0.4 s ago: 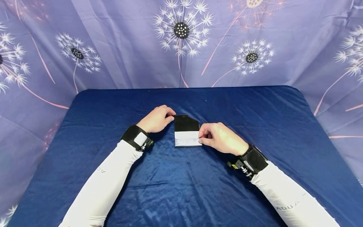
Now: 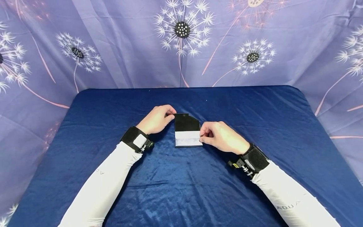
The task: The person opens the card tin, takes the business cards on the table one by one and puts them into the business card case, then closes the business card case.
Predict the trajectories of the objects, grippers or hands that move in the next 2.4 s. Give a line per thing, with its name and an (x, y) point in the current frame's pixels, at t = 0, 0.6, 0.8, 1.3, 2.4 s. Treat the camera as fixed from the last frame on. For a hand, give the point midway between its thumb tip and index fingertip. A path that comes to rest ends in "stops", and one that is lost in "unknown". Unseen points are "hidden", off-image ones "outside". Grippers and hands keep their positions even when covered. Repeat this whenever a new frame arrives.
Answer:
left hand: (177, 115) (177, 116) (177, 117) (178, 123) (179, 137)
right hand: (203, 139) (203, 128) (203, 127) (203, 127) (203, 133)

